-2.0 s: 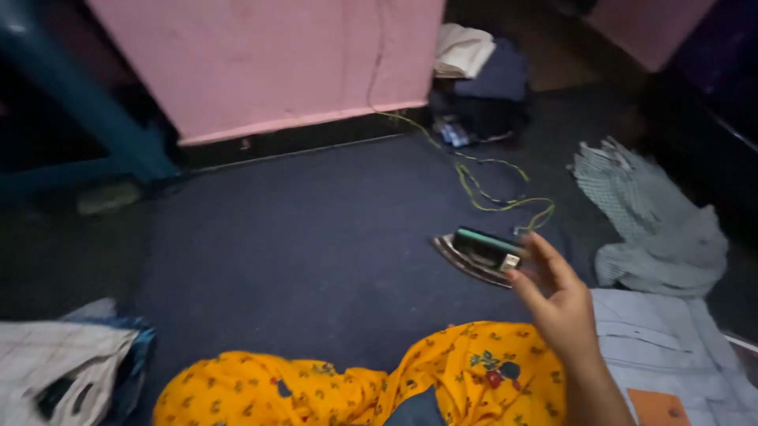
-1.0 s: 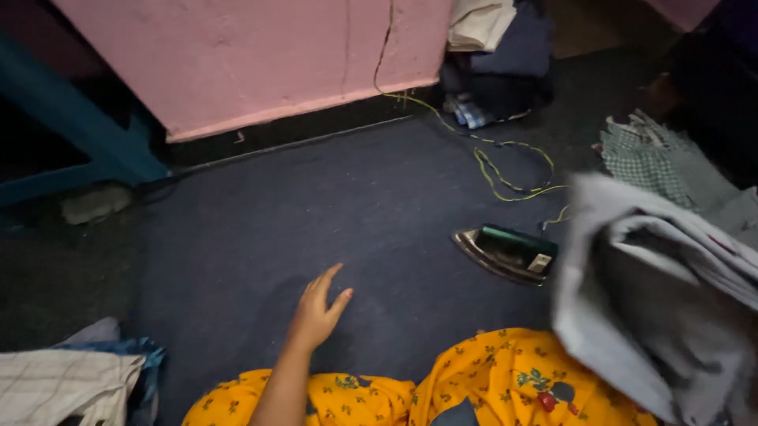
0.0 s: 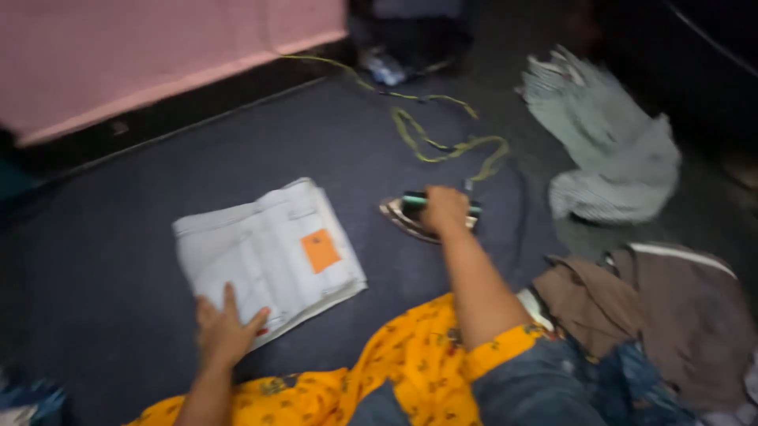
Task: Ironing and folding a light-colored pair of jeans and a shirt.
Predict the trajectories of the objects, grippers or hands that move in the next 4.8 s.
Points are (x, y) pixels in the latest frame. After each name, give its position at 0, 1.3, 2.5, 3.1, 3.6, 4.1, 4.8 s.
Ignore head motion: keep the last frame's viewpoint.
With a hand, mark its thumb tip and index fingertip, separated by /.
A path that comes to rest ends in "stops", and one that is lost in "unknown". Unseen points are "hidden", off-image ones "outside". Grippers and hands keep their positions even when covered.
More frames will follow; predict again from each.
light blue jeans: (270, 260) (264, 262) (230, 278) (224, 279) (232, 285) (231, 279) (235, 268)
green-handled electric iron: (426, 215) (456, 221) stops
left hand: (269, 311)/(227, 284) (268, 281)/(266, 275) (116, 311)/(129, 300) (109, 322)/(126, 314) (114, 324)/(127, 317) (122, 316)/(139, 308) (136, 298)/(147, 284)
right hand: (428, 210)/(426, 196) (360, 237)/(362, 216) (322, 260)/(338, 246) (464, 140)/(467, 137) (481, 137)/(491, 135) (414, 136)/(413, 128) (297, 253)/(310, 230)

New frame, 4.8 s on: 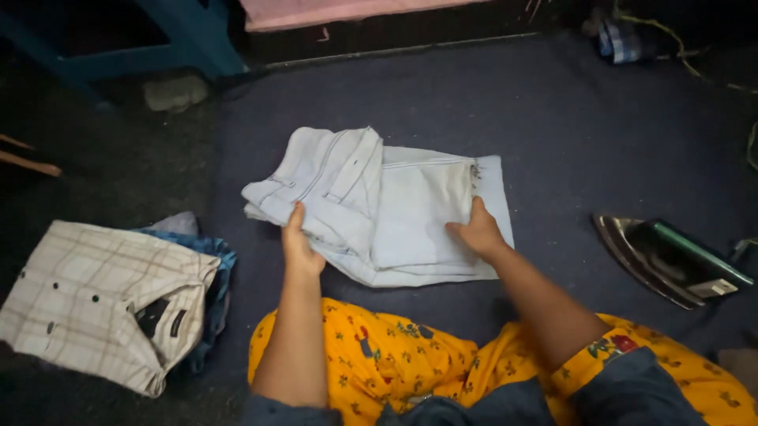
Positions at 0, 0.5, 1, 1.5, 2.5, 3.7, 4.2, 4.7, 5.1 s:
light blue jeans: (385, 213) (431, 214) (466, 216) (459, 208) (436, 195) stops
green-handled electric iron: (666, 260) (666, 260) (666, 260) (666, 275) (672, 318) (668, 298) (599, 297) (450, 276) (445, 215)
left hand: (298, 204)/(305, 193) (298, 212)/(279, 190) (285, 217)/(271, 192) (302, 211)/(281, 191) (206, 148)/(223, 119) (351, 252)/(336, 217) (376, 299)/(382, 256) (378, 257)/(374, 244) (400, 264)/(380, 213)
right hand: (450, 225)/(468, 206) (667, 139)/(697, 94) (744, 175)/outside (640, 256)/(670, 241) (507, 265)/(492, 221) (675, 278)/(699, 252) (617, 293)/(600, 265) (442, 266)/(453, 240) (444, 187)/(472, 189)

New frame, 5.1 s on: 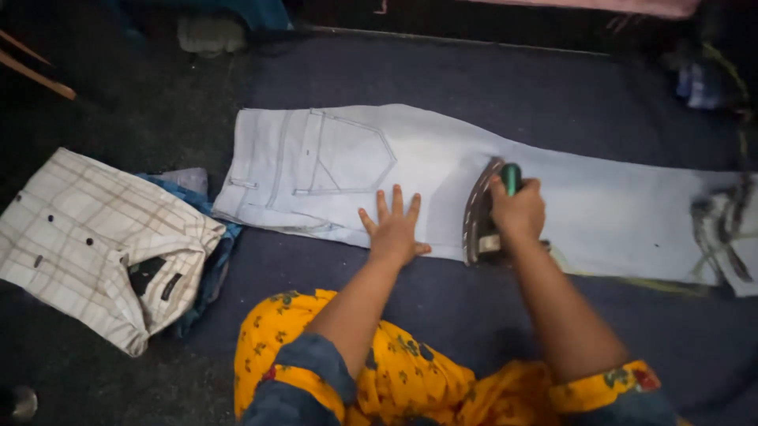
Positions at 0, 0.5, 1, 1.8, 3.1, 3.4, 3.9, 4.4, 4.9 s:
green-handled electric iron: (497, 213) (495, 193) (453, 215) (423, 160) (313, 162) (323, 181) (445, 231) (468, 159) (506, 202)
left hand: (428, 251)/(417, 194) (430, 257)/(418, 194) (391, 228)/(368, 163) (388, 235)/(364, 168) (286, 187)/(284, 173) (280, 185)/(280, 173) (379, 197)/(367, 158) (418, 218)/(401, 163) (413, 218)/(397, 161)
right hand: (492, 180)/(520, 188) (490, 161)/(518, 160) (434, 199)/(457, 197) (410, 133)/(435, 134) (292, 147)/(317, 141) (307, 169)/(327, 153) (433, 213)/(456, 212) (466, 127)/(490, 137) (493, 184)/(513, 176)

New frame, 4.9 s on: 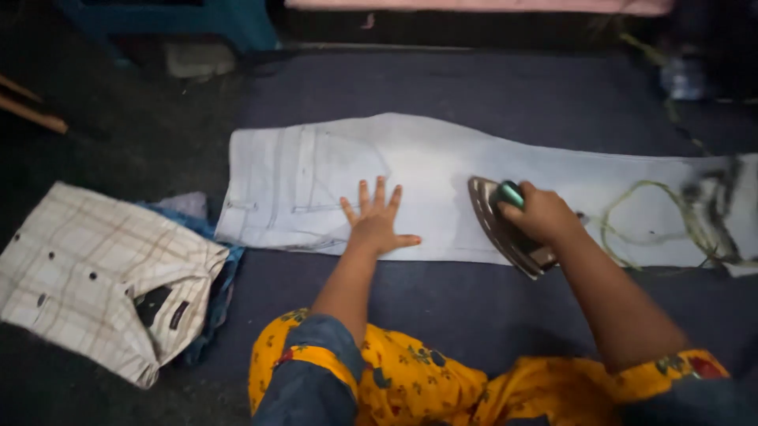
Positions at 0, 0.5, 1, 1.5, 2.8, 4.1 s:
green-handled electric iron: (515, 225) (608, 271) (603, 222) (581, 238) (622, 344) (637, 349)
left hand: (420, 246)/(399, 187) (424, 241)/(412, 193) (513, 258)/(492, 208) (513, 264)/(494, 208) (509, 270)/(488, 213) (513, 272)/(494, 215)
right hand: (501, 206)/(519, 196) (619, 237)/(644, 246) (604, 186)/(628, 195) (576, 217)/(595, 210) (726, 297)/(727, 289) (646, 351)/(653, 328)

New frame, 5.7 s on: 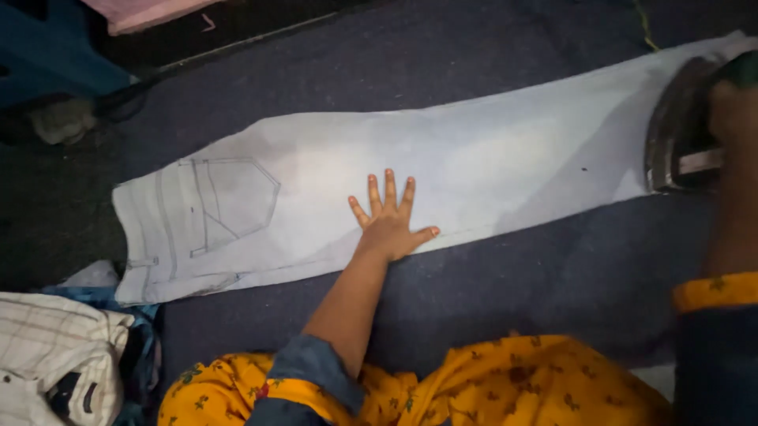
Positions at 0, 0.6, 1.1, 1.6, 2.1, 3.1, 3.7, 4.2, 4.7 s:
light blue jeans: (409, 180) (409, 180) (409, 180) (389, 153) (355, 169) (357, 182) (342, 179) (344, 177) (354, 182)
green-handled electric iron: hidden (636, 270) (622, 285) stops
left hand: (440, 232)/(411, 179) (429, 232)/(399, 182) (319, 258)/(310, 223) (369, 248)/(360, 215) (327, 213)/(323, 184) (168, 218)/(129, 220) (223, 208)/(175, 201) (263, 233)/(231, 240) (382, 222)/(389, 217)

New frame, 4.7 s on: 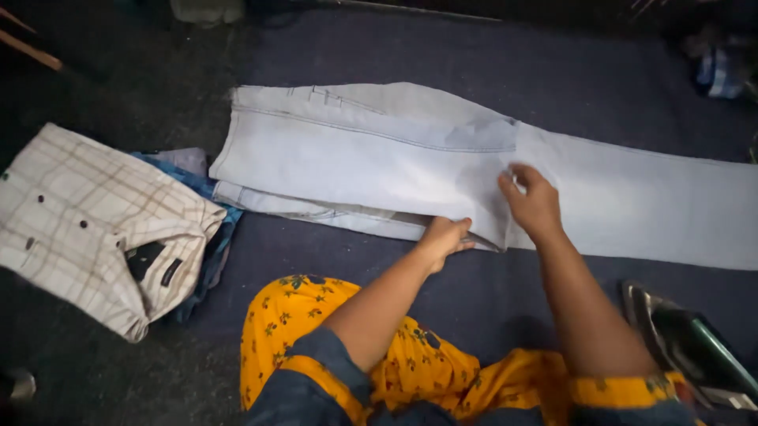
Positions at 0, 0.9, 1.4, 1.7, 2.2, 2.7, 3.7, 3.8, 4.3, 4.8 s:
light blue jeans: (480, 178) (525, 179) (525, 179) (525, 179) (525, 179) (525, 179) (525, 179) (525, 179) (520, 175) (475, 147)
green-handled electric iron: (685, 349) (685, 349) (684, 326) (620, 259) (602, 210) (594, 165) outside outside (637, 251) (501, 207)
left hand: (470, 222)/(472, 220) (510, 247)/(517, 237) (486, 273)/(491, 219) (485, 273)/(488, 221) (517, 206)/(507, 169) (511, 212)/(502, 175) (511, 218)/(502, 178) (512, 219)/(503, 178) (492, 207)/(493, 190) (273, 111)/(290, 88)
right hand: (499, 180)/(512, 169) (700, 301)/(720, 279) (668, 312)/(677, 289) (587, 239)/(603, 218) (572, 186)/(591, 187) (567, 145)/(592, 121) outside outside (617, 245)/(622, 225) (485, 215)/(493, 188)

